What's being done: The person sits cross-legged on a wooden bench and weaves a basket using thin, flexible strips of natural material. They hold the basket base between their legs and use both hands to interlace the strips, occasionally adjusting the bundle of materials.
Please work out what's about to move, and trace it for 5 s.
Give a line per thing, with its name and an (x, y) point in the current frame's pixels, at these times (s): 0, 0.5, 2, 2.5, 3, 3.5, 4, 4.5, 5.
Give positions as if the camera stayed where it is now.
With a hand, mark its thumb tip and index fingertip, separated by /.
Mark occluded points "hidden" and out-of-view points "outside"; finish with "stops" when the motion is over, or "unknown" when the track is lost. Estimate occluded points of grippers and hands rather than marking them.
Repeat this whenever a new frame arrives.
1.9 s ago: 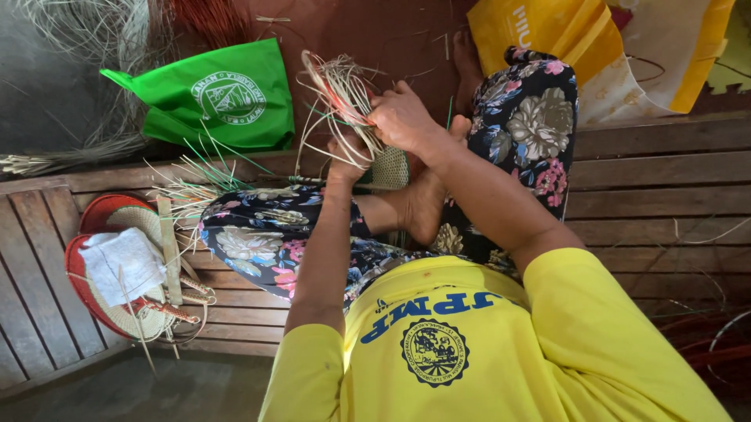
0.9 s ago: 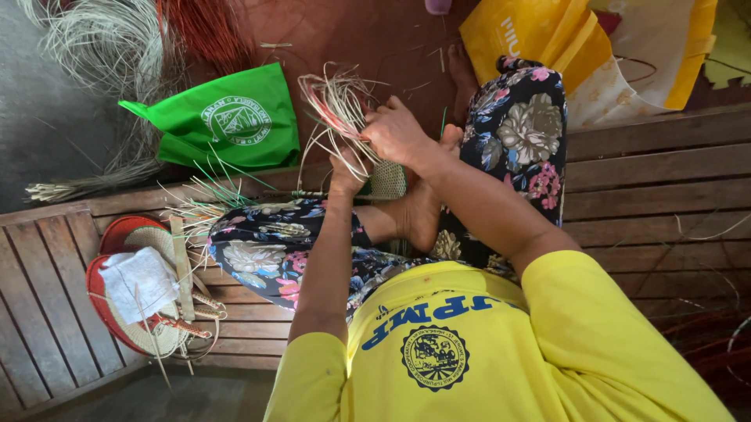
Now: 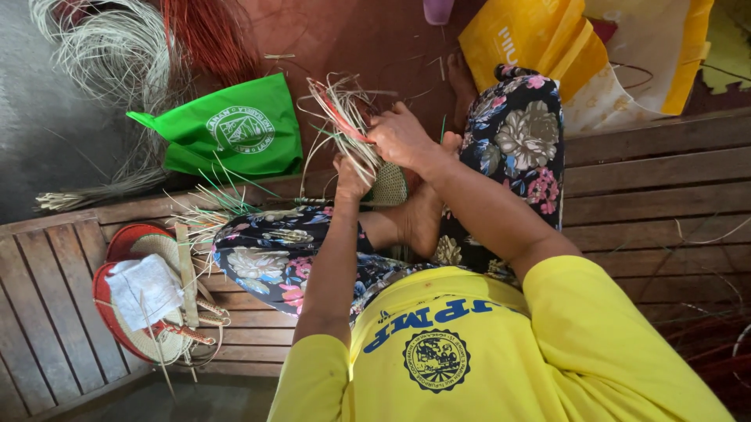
left hand: (381, 171)/(368, 166) (372, 164)/(375, 162) (369, 156)/(370, 161) (372, 163)/(370, 166) (370, 156)/(370, 162) (377, 157)/(377, 160) (367, 160)/(367, 165) (371, 150)/(372, 151) (373, 152)/(372, 155)
right hand: (370, 150)/(376, 146) (384, 163)/(387, 159) (383, 152)/(384, 146) (378, 146)/(379, 143) (381, 153)/(383, 148) (383, 150)/(386, 146) (381, 151)/(383, 147) (380, 151)/(384, 147) (386, 152)/(386, 146)

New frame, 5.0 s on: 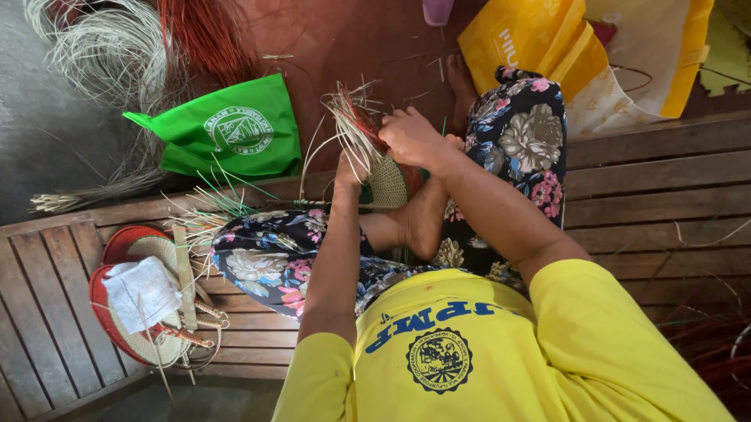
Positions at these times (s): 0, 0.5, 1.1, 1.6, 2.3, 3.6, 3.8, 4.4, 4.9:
right hand: (388, 152)/(388, 146) (384, 148)/(387, 147) (381, 143)/(375, 140) (386, 154)/(387, 148) (383, 149)/(386, 147) (379, 146)/(380, 142) (378, 144)/(380, 141) (380, 146)/(382, 144) (380, 135)/(379, 135)

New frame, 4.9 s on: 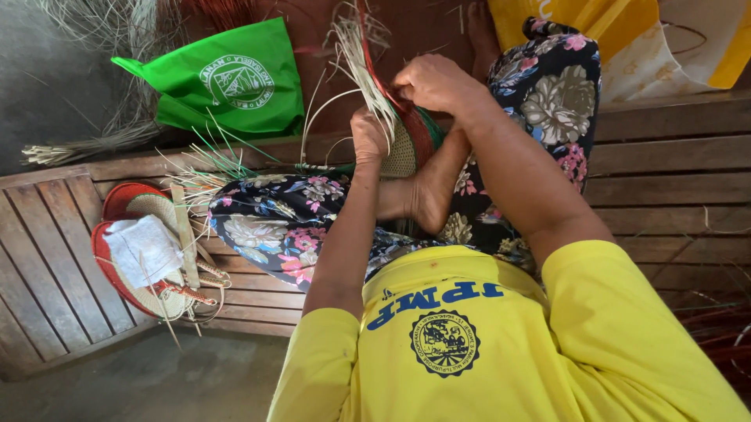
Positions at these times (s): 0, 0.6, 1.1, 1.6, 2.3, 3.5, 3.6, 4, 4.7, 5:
partly woven basket with cream, red and green strips: (398, 124) (396, 125) (392, 133) (383, 140) (384, 144) (387, 141) (392, 141) (399, 133) stops
left hand: (384, 114)/(386, 121) (381, 107)/(385, 108) (390, 102)/(382, 81) (374, 75)/(379, 84) (289, 70)/(289, 70) (300, 60)/(323, 31) (377, 83)/(404, 53) (406, 102)/(400, 85) (390, 68)/(395, 71) (402, 88)/(391, 100)
right hand: (401, 91)/(398, 90) (385, 88)/(385, 92) (367, 119)/(397, 110) (381, 124)/(377, 123) (424, 159)/(431, 156) (480, 132)/(513, 142) (427, 112)/(462, 122) (414, 100)/(426, 103) (394, 100)/(396, 94) (408, 89)/(407, 92)

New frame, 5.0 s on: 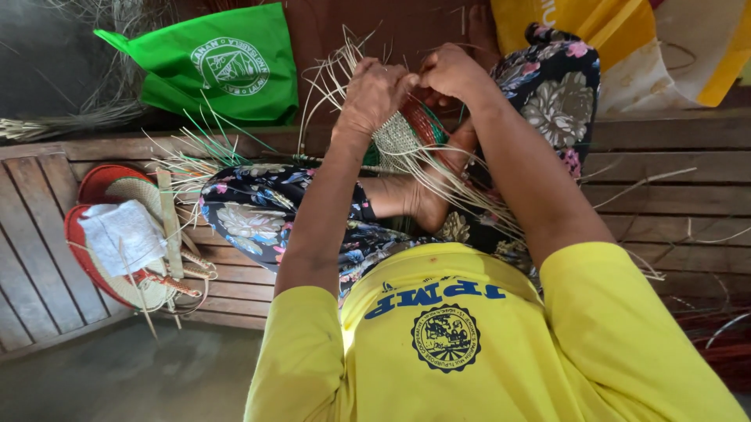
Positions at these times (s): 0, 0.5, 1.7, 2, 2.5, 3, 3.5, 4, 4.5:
left hand: (417, 79)/(403, 92) (414, 61)/(390, 95) (403, 66)/(397, 83) (399, 80)/(384, 84) (422, 59)/(438, 51) (399, 66)/(379, 82) (419, 70)/(415, 72) (411, 67)/(398, 88) (385, 88)/(383, 91)
right hand: (421, 81)/(419, 85) (415, 95)/(417, 99) (411, 86)/(412, 91) (410, 88)/(402, 88) (408, 85)/(416, 90) (406, 90)/(408, 94) (402, 96)/(409, 87) (413, 84)/(413, 89) (401, 89)/(394, 93)

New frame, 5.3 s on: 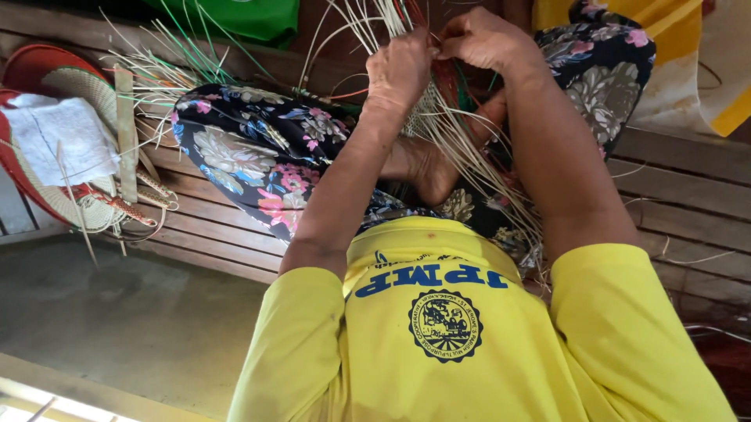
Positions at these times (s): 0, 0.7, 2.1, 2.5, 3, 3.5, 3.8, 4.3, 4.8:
partly woven basket with cream, red and green strips: (432, 101) (421, 93) (417, 85) (418, 83) (426, 86) (427, 80) (429, 77) (428, 78) (432, 84)
left hand: (433, 48)/(420, 46) (379, 86)/(373, 90) (357, 55)/(363, 58) (356, 57)/(369, 57) (394, 60)/(375, 79) (364, 41)/(365, 40) (355, 52)/(363, 57) (367, 63)/(363, 56) (317, 105)/(336, 109)
right hand: (438, 53)/(436, 48) (437, 41)/(432, 22) (436, 33)/(440, 32) (437, 30)/(438, 25) (442, 30)/(443, 22) (444, 26)/(445, 24) (448, 24)/(447, 20) (449, 25)/(447, 18) (448, 33)/(448, 31)

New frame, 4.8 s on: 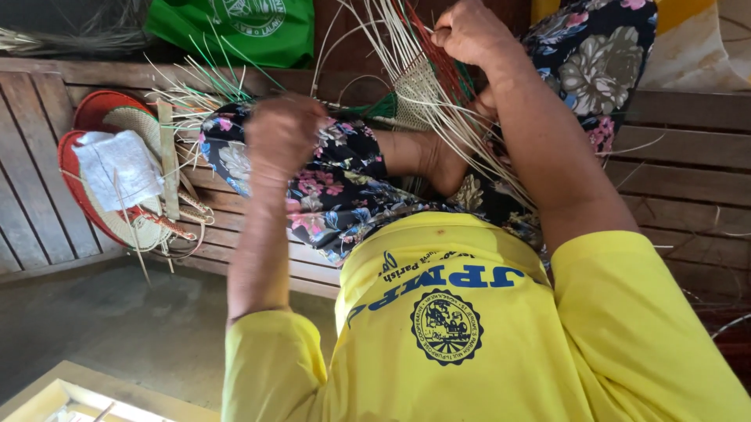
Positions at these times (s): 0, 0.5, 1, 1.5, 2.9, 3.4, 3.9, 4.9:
partly woven basket with cream, red and green strips: (425, 87) (429, 85) (428, 81) (420, 91) (403, 89) stops
left hand: (310, 114)/(328, 116) (215, 99)/(214, 91) (247, 165)/(243, 154) (205, 120)/(208, 102) (384, 82)/(381, 69) (396, 72)/(389, 67) stops
right hand: (433, 36)/(434, 34) (440, 33)/(439, 27) (439, 29)/(440, 28) (456, 81)/(439, 35) (395, 85)/(406, 79) (391, 68)/(404, 64) (398, 63)/(410, 61) (396, 63)/(405, 59)

